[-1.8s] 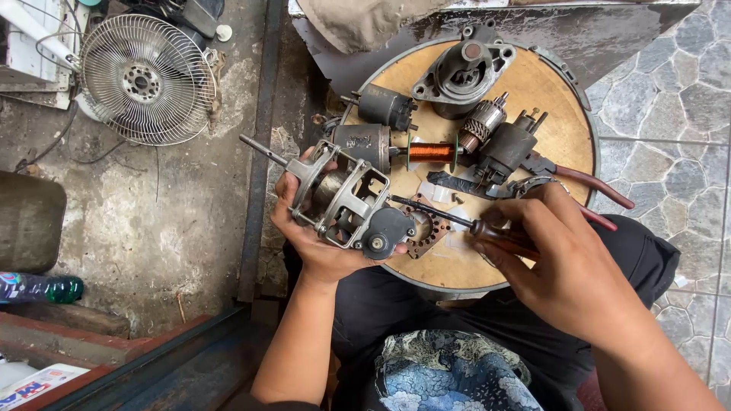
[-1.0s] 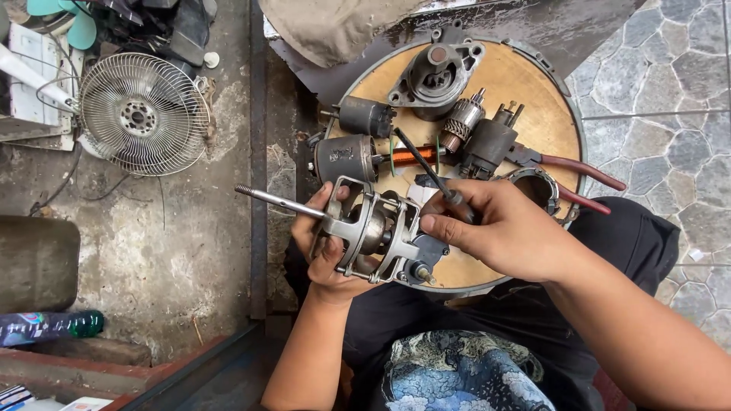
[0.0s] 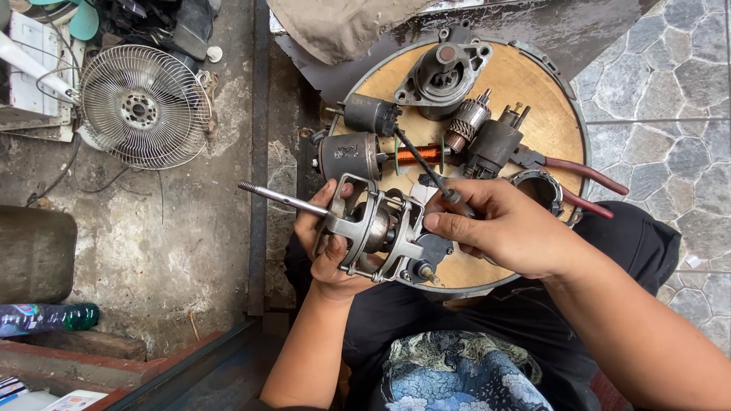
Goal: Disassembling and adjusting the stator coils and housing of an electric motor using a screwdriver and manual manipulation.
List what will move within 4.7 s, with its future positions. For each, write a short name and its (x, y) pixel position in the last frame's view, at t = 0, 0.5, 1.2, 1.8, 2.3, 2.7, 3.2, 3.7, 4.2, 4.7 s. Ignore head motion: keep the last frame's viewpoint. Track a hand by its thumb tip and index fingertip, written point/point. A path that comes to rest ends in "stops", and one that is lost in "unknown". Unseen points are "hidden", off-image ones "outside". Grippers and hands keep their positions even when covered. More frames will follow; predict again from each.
silver fan motor with long shaft: (372, 228) (371, 227) (371, 225) (370, 223) (366, 222) (367, 220) (366, 221) (369, 218) (378, 220) (386, 220)
brown-handled screwdriver: (449, 195) (451, 184) (456, 180) (457, 179) (451, 185) (453, 181) (450, 187) (457, 184) (459, 191) (467, 185)
left hand: (379, 248)/(337, 243) (372, 252)/(336, 243) (367, 239)/(338, 241) (358, 242)/(338, 240) (378, 235)/(332, 238) (380, 229)/(334, 233) (394, 236)/(328, 233) (349, 233)/(332, 232) (425, 249)/(341, 228) (394, 237)/(348, 233)
right hand: (425, 221)/(434, 232) (428, 228)/(436, 222) (429, 225)/(436, 216) (426, 222)/(439, 217) (426, 217)/(431, 221) (425, 217)/(431, 216) (426, 215)/(429, 219) (427, 216)/(431, 214) (435, 214)/(438, 218) (440, 222)/(444, 217)

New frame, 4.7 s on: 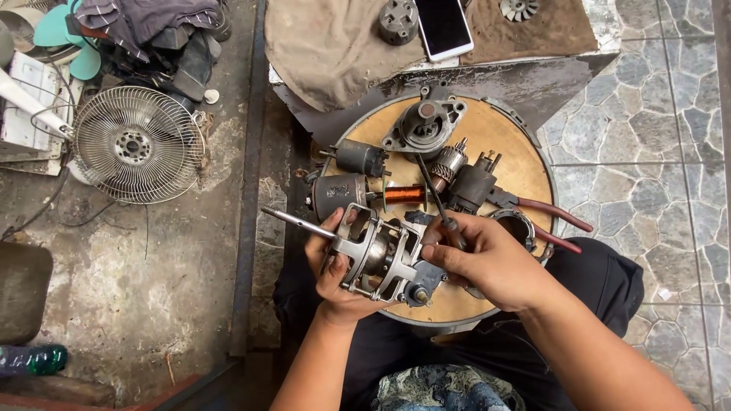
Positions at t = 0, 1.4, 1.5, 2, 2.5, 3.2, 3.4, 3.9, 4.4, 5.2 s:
silver fan motor with long shaft: (376, 253) (365, 224) (363, 224) (366, 235) (359, 244) (363, 245) (362, 244) (361, 244) (367, 224) (358, 222)
brown-handled screwdriver: (448, 223) (449, 184) (447, 183) (444, 208) (434, 208) (434, 207) (434, 211) (436, 206) (442, 203) (437, 209)
small grey motor gearbox: (424, 281) (423, 253) (422, 253) (418, 263) (412, 273) (415, 272) (413, 271) (413, 271) (418, 260) (407, 263)
left hand: (383, 270)/(341, 265) (377, 240)/(333, 237) (370, 241)/(330, 237) (415, 270)/(327, 249) (409, 272)/(319, 259) (372, 261)/(318, 262) (393, 261)/(321, 264) (405, 269)/(321, 259) (422, 266)/(320, 202) (354, 256)/(281, 200)
right hand: (425, 256)/(428, 251) (422, 223)/(426, 219) (421, 223)/(425, 217) (415, 233)/(417, 232) (414, 247)/(419, 244) (415, 246)/(420, 241) (413, 242)/(418, 243) (412, 249)/(416, 241) (418, 233)/(421, 238) (417, 226)/(440, 243)

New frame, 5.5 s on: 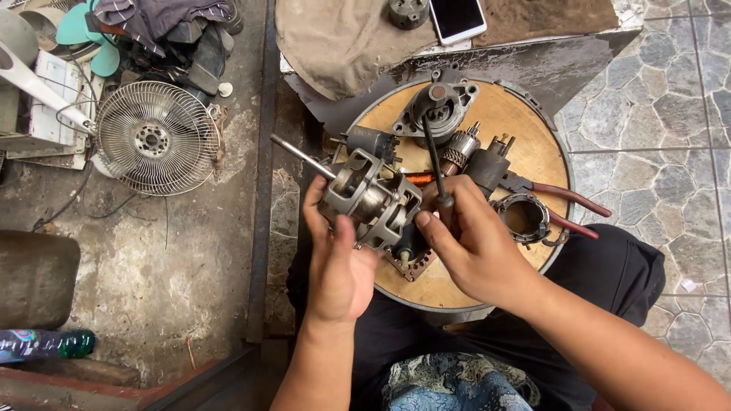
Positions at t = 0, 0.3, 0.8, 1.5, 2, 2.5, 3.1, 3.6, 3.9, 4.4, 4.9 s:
silver fan motor with long shaft: (369, 202) (368, 207) (366, 209) (371, 210) (371, 211) (370, 212) (372, 215) (365, 213) (365, 212) (328, 216) (326, 216)
brown-handled screwdriver: (443, 199) (448, 217) (445, 214) (449, 218) (447, 206) (448, 210) (447, 194) (439, 208) (441, 198) (454, 194) (446, 208)
small grey motor gearbox: (411, 241) (419, 241) (420, 239) (424, 237) (425, 232) (421, 230) (424, 231) (419, 227) (419, 225) (379, 219) (380, 226)
left hand: (344, 217)/(330, 176) (337, 237)/(382, 191) (358, 243)/(388, 198) (377, 242)/(392, 203) (386, 243)/(374, 195) (382, 241)/(374, 193) (390, 244)/(380, 192) (379, 242)/(363, 192) (378, 239)/(376, 195) (340, 231)/(330, 196) (319, 232)/(341, 199)
right hand: (424, 214)/(430, 214) (429, 233)/(436, 213) (420, 231)/(421, 219) (429, 230)/(432, 216) (426, 232)/(436, 215) (424, 227)/(427, 219) (421, 232)/(432, 222) (418, 224)/(417, 215) (415, 228)/(426, 215) (453, 217)/(457, 200) (447, 222)/(446, 201)

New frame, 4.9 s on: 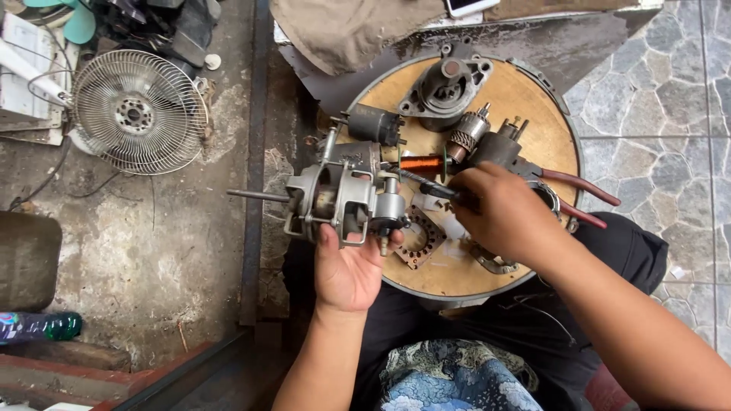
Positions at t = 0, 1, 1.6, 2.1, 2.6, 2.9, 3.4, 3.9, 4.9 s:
silver fan motor with long shaft: (329, 202) (352, 194) (316, 207) (284, 231) (279, 227) (288, 226) (301, 219) (318, 207) (301, 217)
brown-handled screwdriver: (455, 195) (479, 201) (602, 146) (451, 220) (422, 219) (422, 214) (455, 185) (431, 190) (436, 179)
small grey motor gearbox: (388, 213) (433, 207) (517, 148) (435, 199) (424, 203) (428, 200) (433, 204) stops
left hand: (322, 219)/(345, 183) (337, 227)/(373, 180) (296, 247)/(336, 184) (269, 277)/(292, 203) (266, 270)/(286, 199) (271, 272)/(290, 200) (285, 263)/(324, 200) (296, 241)/(353, 187) (285, 262)/(335, 199)
right hand: (456, 210)/(454, 188) (435, 226)/(437, 188) (539, 173)/(545, 132) (452, 230)/(448, 208) (452, 226)/(443, 215) (441, 228)/(438, 210) (468, 198)/(457, 175) (471, 207)/(456, 205) (516, 151)/(515, 142)

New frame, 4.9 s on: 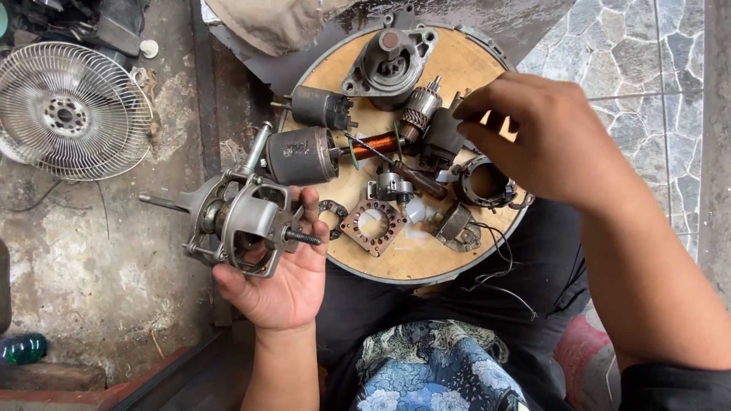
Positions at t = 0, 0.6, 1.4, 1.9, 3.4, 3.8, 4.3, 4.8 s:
silver fan motor with long shaft: (236, 220) (241, 226) (262, 220) (268, 218) (245, 220) (227, 219) (243, 193) (227, 205)
small grey motor gearbox: (392, 186) (392, 186) (392, 186) (392, 186) (392, 186) (375, 189) (393, 188) (406, 176)
left hand: (220, 273)/(276, 196) (228, 274)/(252, 195) (252, 270)/(268, 186) (257, 265)/(273, 189) (237, 270)/(260, 194) (217, 268)/(246, 197) (276, 231)/(257, 177) (245, 248)/(247, 178)
right hand: (464, 127)/(462, 117) (390, 202)/(386, 183) (420, 137)/(415, 133) (397, 156)/(394, 141) (408, 204)/(404, 179) (383, 203)/(383, 179) (402, 184)/(400, 177) (442, 179)/(442, 165)

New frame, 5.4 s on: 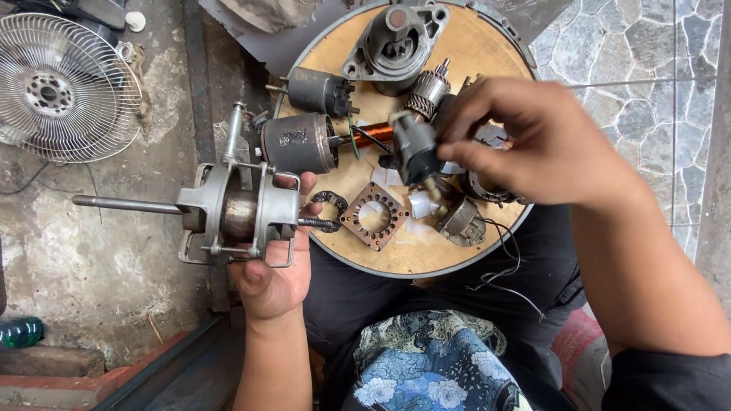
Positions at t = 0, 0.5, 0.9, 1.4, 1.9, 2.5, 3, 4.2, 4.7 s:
silver fan motor with long shaft: (240, 212) (251, 214) (242, 205) (252, 205) (258, 210) (262, 210) (257, 213) (344, 190) (355, 180)
small grey motor gearbox: (413, 148) (388, 187) hidden hidden hidden (424, 201) (424, 201) (424, 201) hidden
flat dark metal blade: hidden hidden hidden hidden hidden hidden (349, 182) (516, 211) (518, 224)
left hand: (256, 268)/(264, 187) (266, 270)/(268, 190) (235, 256)/(265, 181) (242, 238)/(277, 177) (250, 244)/(279, 184) (262, 247)/(275, 182) (254, 255)/(274, 189) (308, 225)/(371, 171) (306, 202)/(384, 163)
right hand: (443, 155)/(453, 142) (415, 209)/(406, 208) (382, 171)/(389, 184) (373, 169)/(392, 179) (379, 159)/(394, 168) (380, 166)/(380, 163) (358, 182)/(351, 176) (469, 224)/(507, 199) (447, 232)/(502, 210)

